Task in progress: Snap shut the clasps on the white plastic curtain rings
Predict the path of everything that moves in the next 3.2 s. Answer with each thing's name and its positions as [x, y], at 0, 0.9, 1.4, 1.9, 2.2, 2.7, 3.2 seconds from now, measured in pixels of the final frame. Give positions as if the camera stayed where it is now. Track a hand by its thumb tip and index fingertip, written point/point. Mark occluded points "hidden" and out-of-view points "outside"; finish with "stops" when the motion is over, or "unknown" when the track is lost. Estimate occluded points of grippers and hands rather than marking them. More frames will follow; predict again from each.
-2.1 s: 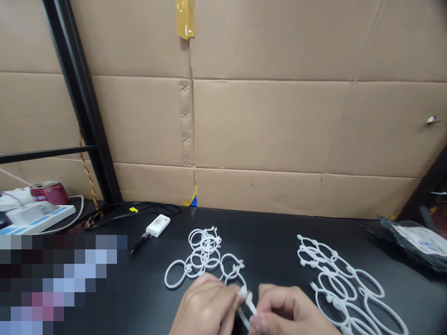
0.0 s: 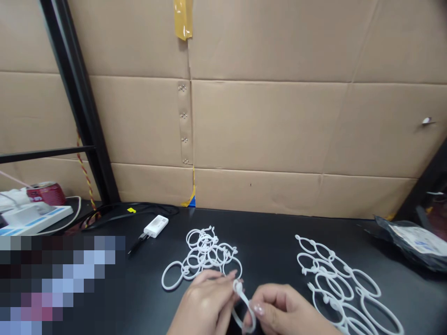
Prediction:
white plastic curtain ring: [309, 264] [279, 270] [248, 314] [245, 305] [219, 270] [213, 274] hidden
left hand: [231, 288]/[245, 298] [229, 292]/[238, 262] [240, 305]/[252, 314] [232, 291]/[247, 299] [211, 256]/[222, 250] [185, 273]/[217, 243] [210, 275]/[225, 253]
right hand: [249, 306]/[252, 327] [279, 270]/[290, 279] unknown

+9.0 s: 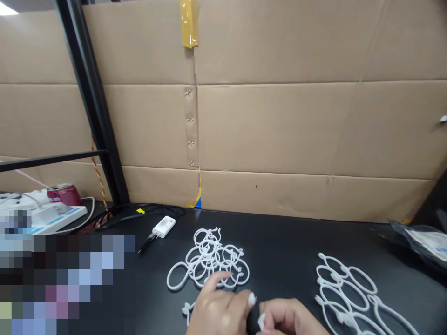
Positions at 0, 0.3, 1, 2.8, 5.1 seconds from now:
white plastic curtain ring: [256, 315] [246, 305] hidden hidden hidden
white plastic curtain ring: [338, 319] [334, 317] [324, 314] hidden hidden
white plastic curtain ring: [329, 276] [329, 276] [329, 276] [329, 276] [249, 309]
left hand: [240, 292]/[250, 311] [237, 277]/[247, 278] [230, 281]/[244, 262] [232, 282]/[247, 277] [230, 289]/[250, 285]

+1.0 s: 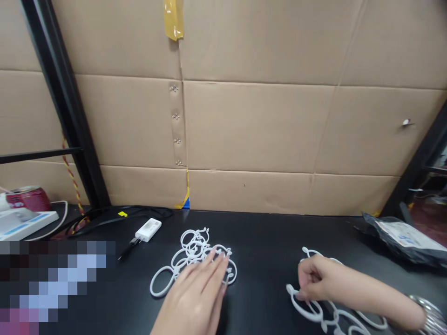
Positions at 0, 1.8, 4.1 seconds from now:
white plastic curtain ring: [309, 269] [309, 269] [234, 308]
left hand: [215, 282]/[230, 261] [217, 283]/[233, 276] [216, 290]/[235, 284]
right hand: [298, 295]/[310, 297] [259, 310]/[255, 301] [263, 288]/[263, 291]

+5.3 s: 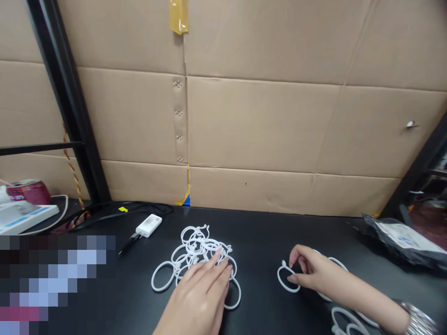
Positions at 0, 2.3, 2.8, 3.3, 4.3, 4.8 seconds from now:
white plastic curtain ring: [288, 278] [246, 319] [245, 318] [252, 275] [245, 269] [245, 269]
white plastic curtain ring: [325, 286] [325, 286] [325, 286] [325, 286] [255, 317] [251, 311]
left hand: [221, 286]/[235, 272] [234, 296]/[249, 306] [229, 294]/[246, 302] [217, 277]/[232, 255] [240, 313]/[249, 285] unknown

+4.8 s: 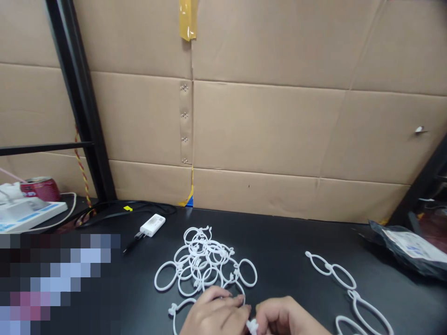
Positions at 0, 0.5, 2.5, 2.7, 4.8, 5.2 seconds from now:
white plastic curtain ring: [255, 314] [251, 309] [265, 274] stops
white plastic curtain ring: [344, 276] [344, 276] [260, 296] [265, 291] stops
white plastic curtain ring: [319, 263] [319, 263] [319, 263] [319, 263] [269, 272] [286, 321]

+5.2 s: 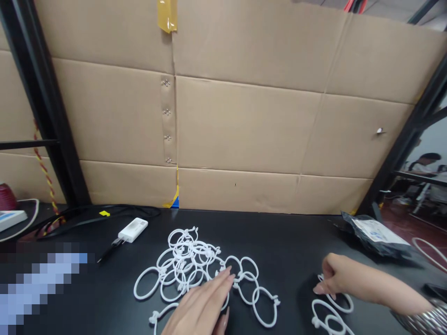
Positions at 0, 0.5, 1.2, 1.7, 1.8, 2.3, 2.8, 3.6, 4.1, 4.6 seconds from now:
white plastic curtain ring: [338, 296] [307, 281] [278, 268] [237, 313] [219, 305] [217, 296] stops
white plastic curtain ring: [327, 316] [327, 316] [327, 316] [326, 316] [326, 316] [325, 316] [308, 316] [242, 310] [234, 315] [196, 293]
left hand: [212, 306]/[231, 278] [211, 306]/[231, 278] [221, 307]/[231, 278] unknown
right hand: [321, 287]/[330, 284] [298, 281]/[302, 279] [278, 262]/[286, 268] [252, 306]/[258, 304] [277, 300]/[277, 293] [328, 315]/[318, 302] [312, 304]/[310, 303] outside/[254, 325] unknown

